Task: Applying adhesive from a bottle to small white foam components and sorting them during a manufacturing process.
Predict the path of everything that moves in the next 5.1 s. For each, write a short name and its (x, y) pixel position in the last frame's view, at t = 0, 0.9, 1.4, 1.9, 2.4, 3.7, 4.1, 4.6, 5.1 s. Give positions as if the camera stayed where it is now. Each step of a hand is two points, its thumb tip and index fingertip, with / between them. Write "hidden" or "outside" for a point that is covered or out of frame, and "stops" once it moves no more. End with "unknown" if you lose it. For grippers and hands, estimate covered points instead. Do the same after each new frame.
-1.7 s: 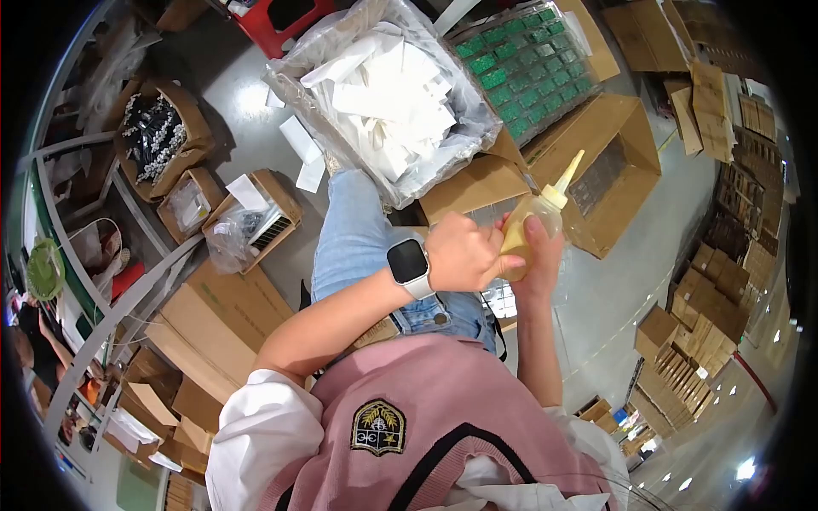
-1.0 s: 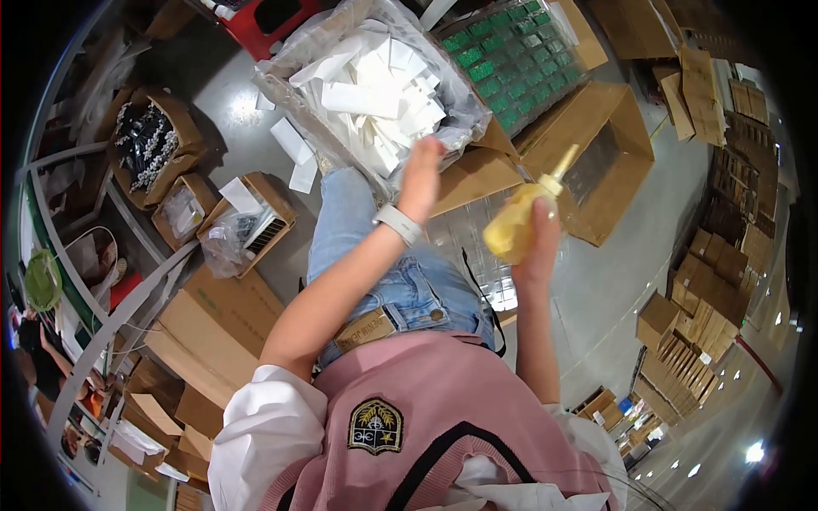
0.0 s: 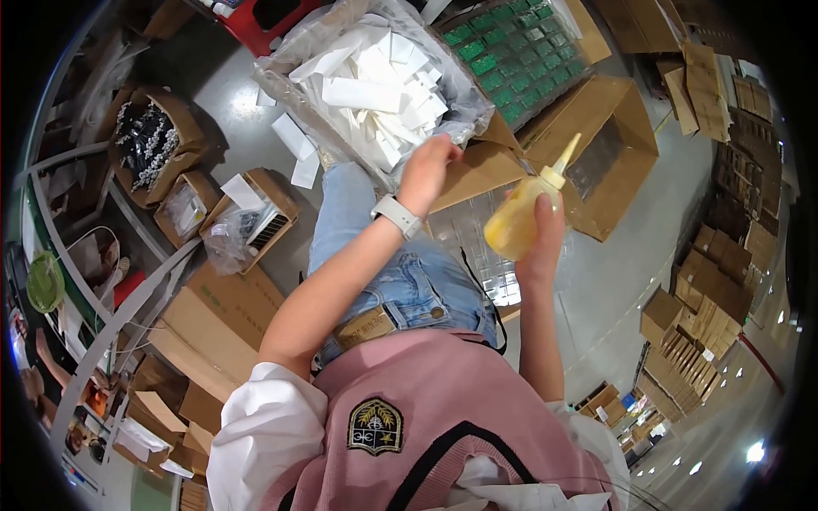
translucent plastic glue bottle: (519, 218) (515, 208) (503, 203) (494, 206) (501, 211) (458, 189) (451, 207) (437, 228) (446, 220)
pale yellow nozzle cap: (559, 166) (560, 154) (542, 152) (527, 161) (535, 166) (487, 165) (480, 179) (469, 190) (473, 176)
left hand: (443, 132)/(458, 155) (466, 141)/(481, 161) (480, 148)/(490, 169) (469, 132)/(474, 142) (488, 161)/(486, 167) (474, 207)/(459, 166) (462, 234)/(457, 198) (452, 249)/(453, 217) (465, 237)/(448, 201)
right hand: (545, 193)/(535, 182) (548, 186)/(522, 169) (548, 182)/(516, 166) (536, 184)/(503, 172) (538, 194)/(506, 178) (463, 160)/(481, 176) (458, 181)/(471, 189) (449, 193)/(462, 202) (455, 186)/(462, 191)

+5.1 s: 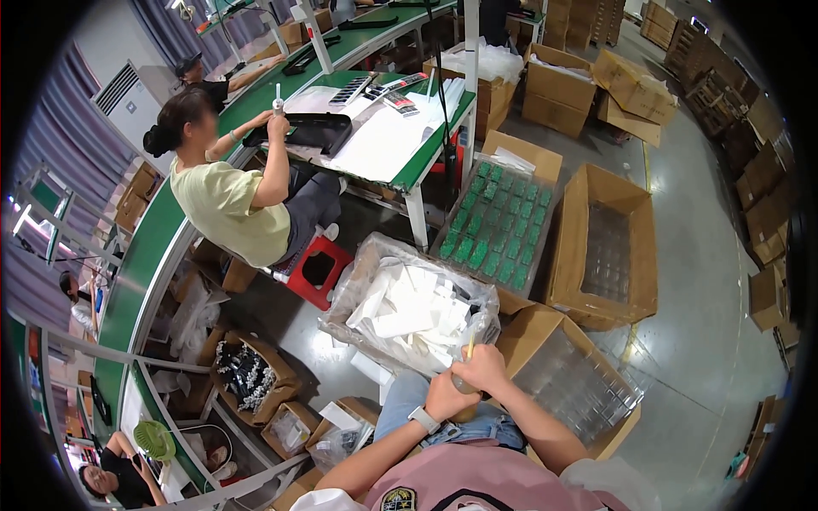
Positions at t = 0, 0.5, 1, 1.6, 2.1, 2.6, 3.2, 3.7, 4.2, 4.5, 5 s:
translucent plastic glue bottle: (464, 387) (463, 400) (463, 396) (472, 400) (469, 381) (463, 385) (464, 374) (453, 352) (447, 343) stops
pale yellow nozzle cap: (469, 351) (467, 366) (474, 363) (481, 368) (494, 356) (501, 362) (495, 337) (496, 332) (483, 335) (478, 336) (483, 328)
left hand: (481, 393)/(463, 375) (476, 409)/(474, 391) (471, 408)/(472, 390) (470, 415)/(489, 393) (473, 397)/(490, 371) (465, 400)/(487, 381) (471, 390)/(487, 365) (467, 362)/(458, 336) (462, 352)/(445, 327) stops
right hand: (457, 363)/(468, 364) (459, 376)/(470, 375) (460, 372)/(472, 372) (470, 384)/(483, 376) (484, 376)/(486, 359) (497, 382)/(491, 364) (492, 357)/(489, 338) (485, 339)/(490, 325) (464, 341)/(469, 327) (462, 341)/(466, 330) (468, 333)/(466, 327)

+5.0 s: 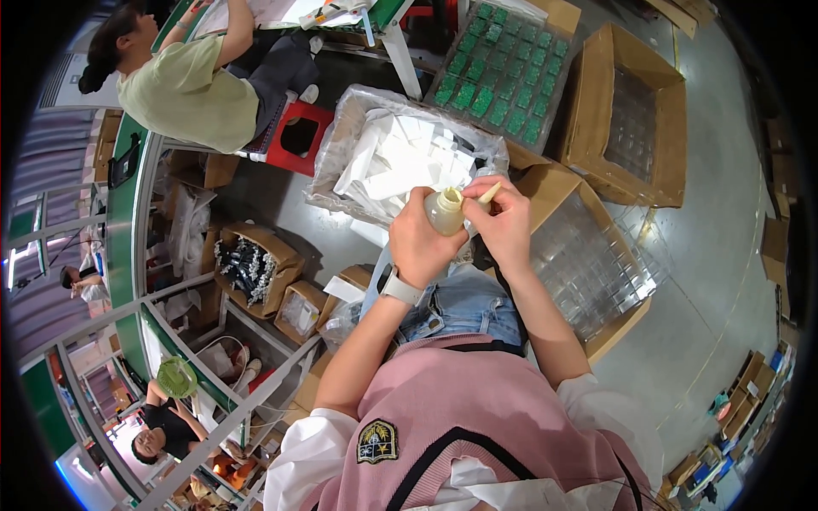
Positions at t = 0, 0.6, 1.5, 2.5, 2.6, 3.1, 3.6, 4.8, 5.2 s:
translucent plastic glue bottle: (445, 215) (437, 221) (415, 217) (412, 226) (411, 227) (416, 224) (423, 229) (422, 225) (433, 228)
pale yellow nozzle cap: (488, 195) (489, 188) (465, 185) (461, 189) (462, 191) (467, 201) (466, 204) (448, 208) (456, 203)
left hand: (461, 224)/(435, 194) (459, 229)/(436, 199) (432, 221)/(407, 207) (426, 218)/(411, 225) (425, 217)/(413, 225) (428, 206)/(422, 219) (432, 211)/(427, 223) (426, 204)/(427, 218) (424, 203)/(433, 219)
right hand: (469, 202)/(466, 194) (473, 190)/(472, 176) (474, 174)/(459, 183) (469, 178)/(462, 187) (470, 181)/(462, 190) (477, 192)/(471, 199) (477, 194)/(471, 202) (457, 200)/(451, 209) (463, 201)/(454, 201)

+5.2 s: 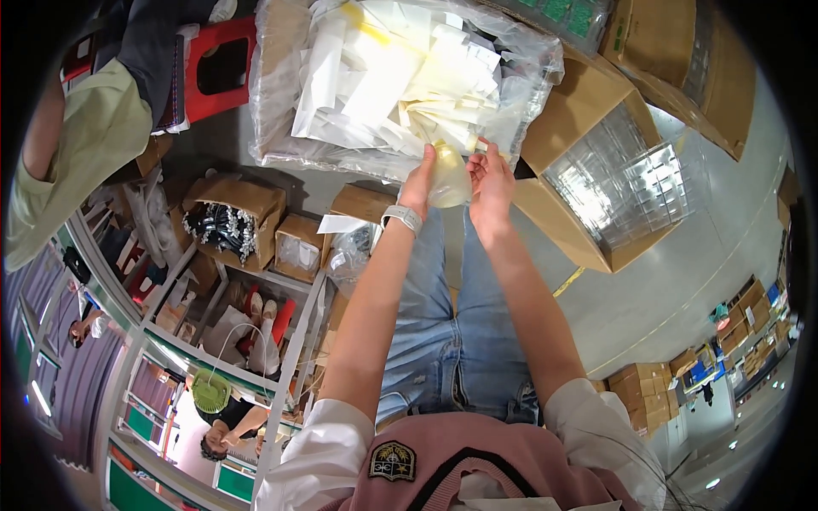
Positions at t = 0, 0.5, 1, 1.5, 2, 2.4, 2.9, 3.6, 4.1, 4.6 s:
translucent plastic glue bottle: (447, 176) (451, 184) (443, 185) (445, 182) (445, 174) (462, 173) (477, 177) (473, 181) (475, 181) (468, 178)
pale yellow nozzle cap: (482, 146) (491, 150) (504, 138) (502, 129) (557, 115) (529, 119) (524, 148) (506, 147) (497, 149) (495, 155)
left hand: (430, 145)/(444, 157) (452, 156)/(460, 165) (438, 153)/(453, 164) (430, 151)/(454, 159) (427, 146)/(452, 150) (441, 142)/(468, 149) (474, 152)/(482, 159) (476, 160)/(480, 161) (475, 164)/(480, 164) (470, 160)/(470, 160)
right hand: (494, 144)/(478, 140) (503, 147)/(486, 142) (513, 134)/(502, 131) (514, 124)/(501, 123) (549, 116)/(536, 107) (537, 119)/(527, 110) (533, 143)/(521, 137) (513, 143)/(503, 140) (505, 144)/(496, 141) (503, 152)/(494, 147)

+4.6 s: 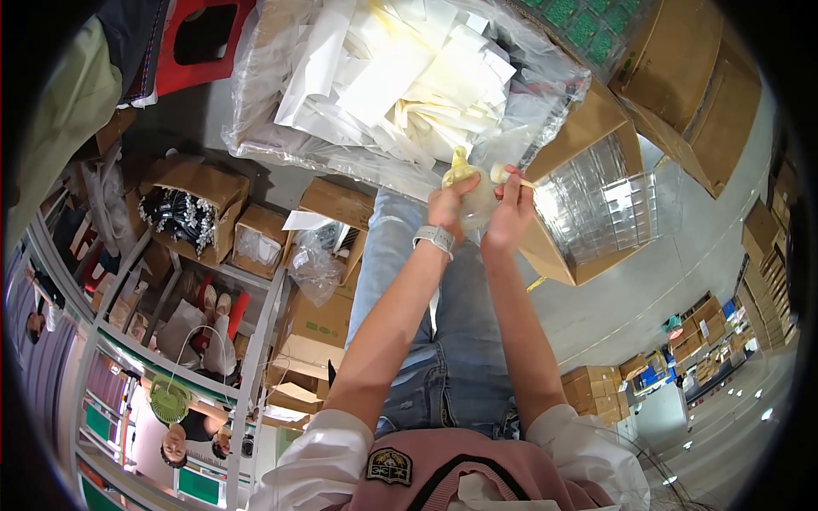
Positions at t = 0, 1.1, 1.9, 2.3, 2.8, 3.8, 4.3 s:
translucent plastic glue bottle: (469, 194) (467, 188) (470, 178) (472, 174) (476, 172) (488, 162) (476, 184)
pale yellow nozzle cap: (506, 176) (515, 166) (505, 159) (490, 161) (490, 157) (507, 145) (496, 155)
left hand: (477, 176)/(472, 174) (453, 157)/(470, 162) (443, 155)/(469, 154) (469, 156)/(481, 161) (480, 159)/(484, 160) (468, 150)/(490, 152) (479, 168)/(486, 165)
right hand: (516, 175)/(506, 167) (524, 173)/(511, 163) (513, 169)/(507, 157) (495, 170)/(492, 153) (498, 166)/(495, 148) (515, 150)/(511, 140) (523, 150)/(509, 147)

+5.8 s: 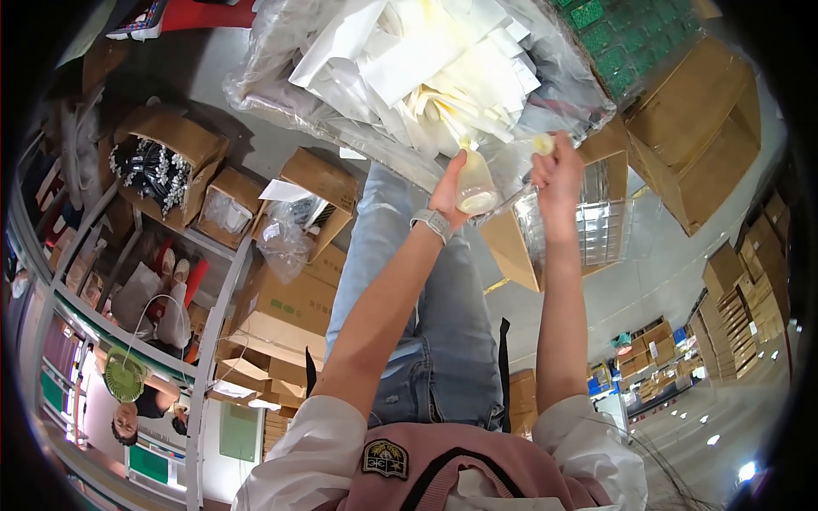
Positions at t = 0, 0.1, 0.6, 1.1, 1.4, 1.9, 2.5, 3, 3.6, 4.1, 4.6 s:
translucent plastic glue bottle: (476, 183) (474, 185) (473, 188) (472, 191) (459, 194) (476, 198) (466, 202) (448, 202) (446, 199) (455, 203) (454, 180)
pale yellow nozzle cap: (543, 144) (553, 143) (551, 145) (546, 147) (538, 168) (547, 185) (538, 191) (532, 189) (537, 203) (562, 217) (588, 260)
left hand: (462, 150)/(485, 162) (465, 150)/(489, 160) (466, 154)/(492, 162) (461, 156)/(482, 165) (450, 163)/(471, 177) (469, 169)/(487, 179) (459, 176)/(476, 181) (437, 175)/(454, 178) (435, 174)/(452, 177) (440, 169)/(472, 179) (475, 155)/(455, 154)
right hand: (557, 132)/(545, 143) (562, 132)/(547, 139) (549, 143)/(536, 147) (555, 139)/(537, 144) (553, 162)/(536, 161) (556, 175)/(552, 188) (559, 181)/(544, 186) (536, 200)/(532, 180) (535, 202)/(541, 203) (571, 211)/(566, 222) (593, 258)/(592, 262)

